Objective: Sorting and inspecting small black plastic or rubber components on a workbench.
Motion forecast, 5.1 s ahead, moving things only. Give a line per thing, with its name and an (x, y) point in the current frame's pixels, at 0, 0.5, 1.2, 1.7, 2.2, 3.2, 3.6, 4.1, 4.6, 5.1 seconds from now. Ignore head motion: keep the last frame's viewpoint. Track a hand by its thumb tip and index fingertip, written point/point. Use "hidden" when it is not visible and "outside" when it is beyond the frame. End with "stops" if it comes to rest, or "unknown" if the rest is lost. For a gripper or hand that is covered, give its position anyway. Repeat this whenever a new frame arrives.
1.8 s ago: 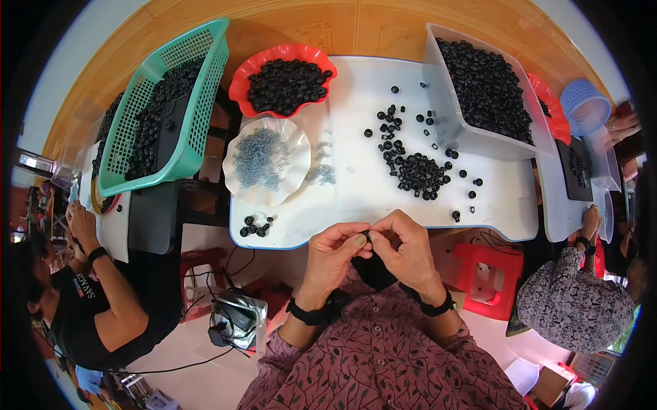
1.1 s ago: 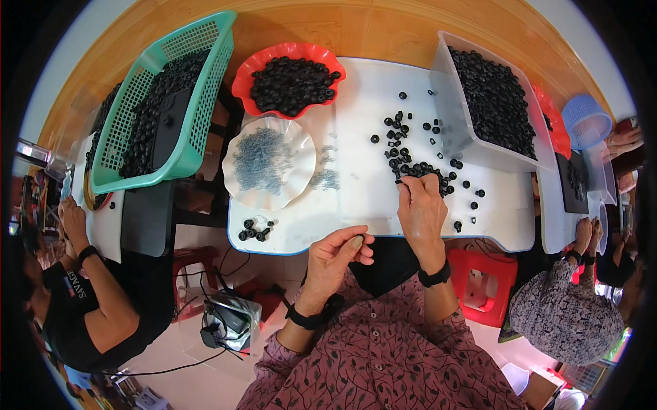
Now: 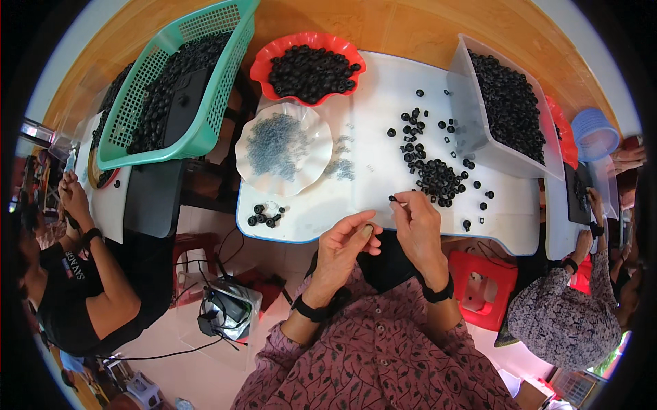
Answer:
small black plastic insert: (392, 198) (380, 217) (380, 220) (385, 225) (381, 228) stops
right hand: (397, 205)/(400, 198) (385, 224)/(389, 216) (386, 224)/(384, 215) (388, 229)/(388, 220) (385, 232)/(385, 223) stops

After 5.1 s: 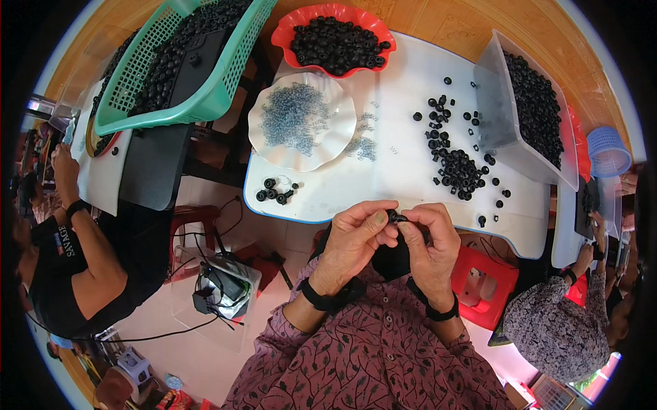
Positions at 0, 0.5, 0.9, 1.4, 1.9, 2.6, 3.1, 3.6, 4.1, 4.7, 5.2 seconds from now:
round black plastic cap: (391, 215) (391, 215) (391, 218) (392, 220) (390, 222) (394, 229) (390, 231) (393, 233) (392, 220) (395, 223) (388, 221)
left hand: (379, 213)/(393, 202) (378, 212)/(392, 201) (379, 218)/(390, 203) (382, 222)/(389, 209) (383, 221)/(389, 208) (387, 226)/(395, 216) (382, 226)/(387, 198) (385, 229)/(395, 205) (380, 223)/(396, 207) (387, 230)/(395, 208) (373, 222)/(389, 205)

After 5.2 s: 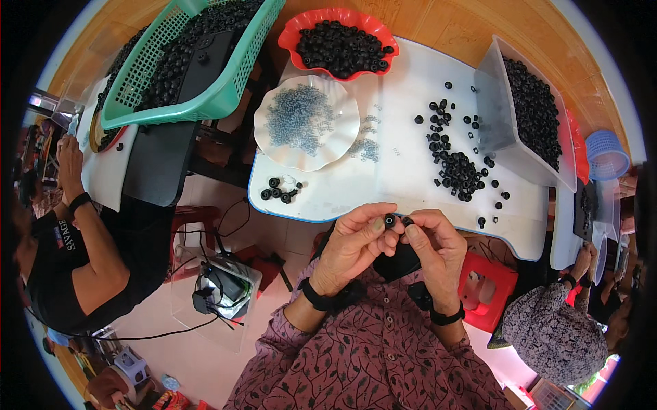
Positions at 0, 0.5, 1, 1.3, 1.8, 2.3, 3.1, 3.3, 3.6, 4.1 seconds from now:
round black plastic cap: (390, 220) (385, 231) (396, 251) (399, 252) hidden hidden (389, 242) (388, 239) (384, 240) (389, 234)
small black plastic insert: (407, 220) (407, 232) (407, 248) (407, 252) hidden hidden (409, 246) (407, 240) stops
left hand: (376, 222)/(392, 205) (373, 228)/(388, 218) (387, 248)/(399, 237) (393, 252)/(403, 241) (386, 260)/(398, 249) (377, 260)/(388, 248) (374, 242)/(392, 224) (375, 238)/(391, 221) (374, 235)/(389, 226) (374, 234)/(389, 220)
right hand: (411, 229)/(412, 220) (413, 240)/(411, 231) (413, 255)/(418, 247) (412, 258)/(417, 249) (407, 266)/(410, 255) (396, 268)/(394, 257) (412, 249)/(411, 239) (411, 245)/(411, 236) (408, 241)/(408, 231) (408, 241)/(409, 231)

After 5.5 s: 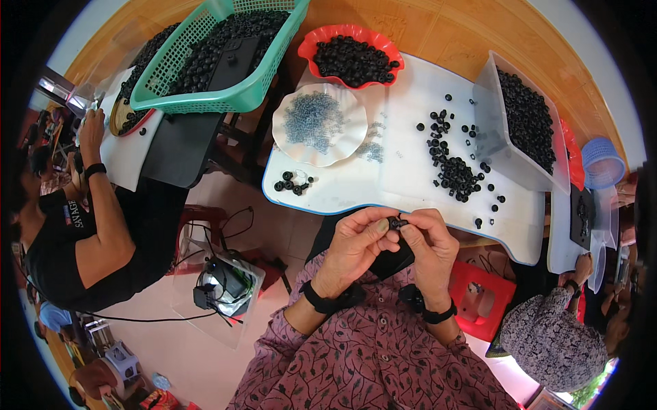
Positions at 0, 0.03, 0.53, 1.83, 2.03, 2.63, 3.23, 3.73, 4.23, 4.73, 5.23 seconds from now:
left hand: (381, 222)/(393, 209) (381, 221)/(393, 210) (381, 223)/(393, 209) (386, 230)/(394, 218) (384, 229)/(393, 218) (389, 233)/(393, 225) (386, 231)/(393, 224) (384, 228)/(391, 223) (380, 227)/(389, 222) (379, 228)/(389, 216) (372, 224)/(388, 209)
right hand: (405, 228)/(405, 219) (405, 228)/(405, 219) (403, 227)/(404, 219) (403, 233)/(408, 225) (403, 233)/(406, 225) (394, 241)/(398, 235) (396, 235)/(398, 226) (370, 229)/(372, 217) (369, 228)/(375, 212) (379, 234)/(382, 209) (379, 245)/(393, 208)

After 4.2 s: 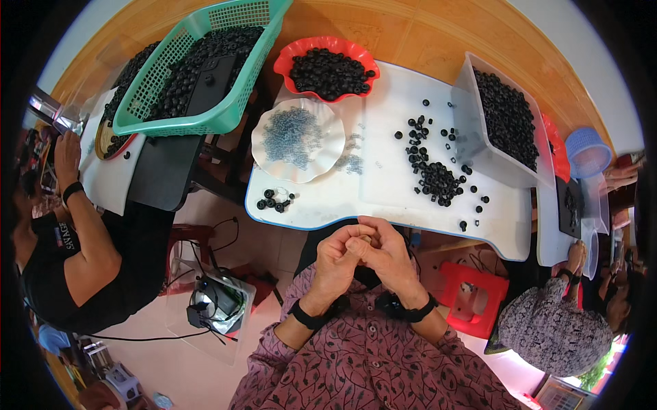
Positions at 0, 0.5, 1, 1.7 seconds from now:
left hand: (362, 238)/(371, 232) (361, 240)/(371, 227) (354, 236)/(369, 220) (348, 244)/(364, 224)
right hand: (352, 241)/(358, 223) (362, 245)/(364, 220) (362, 256)/(374, 219) (370, 254)/(377, 245)

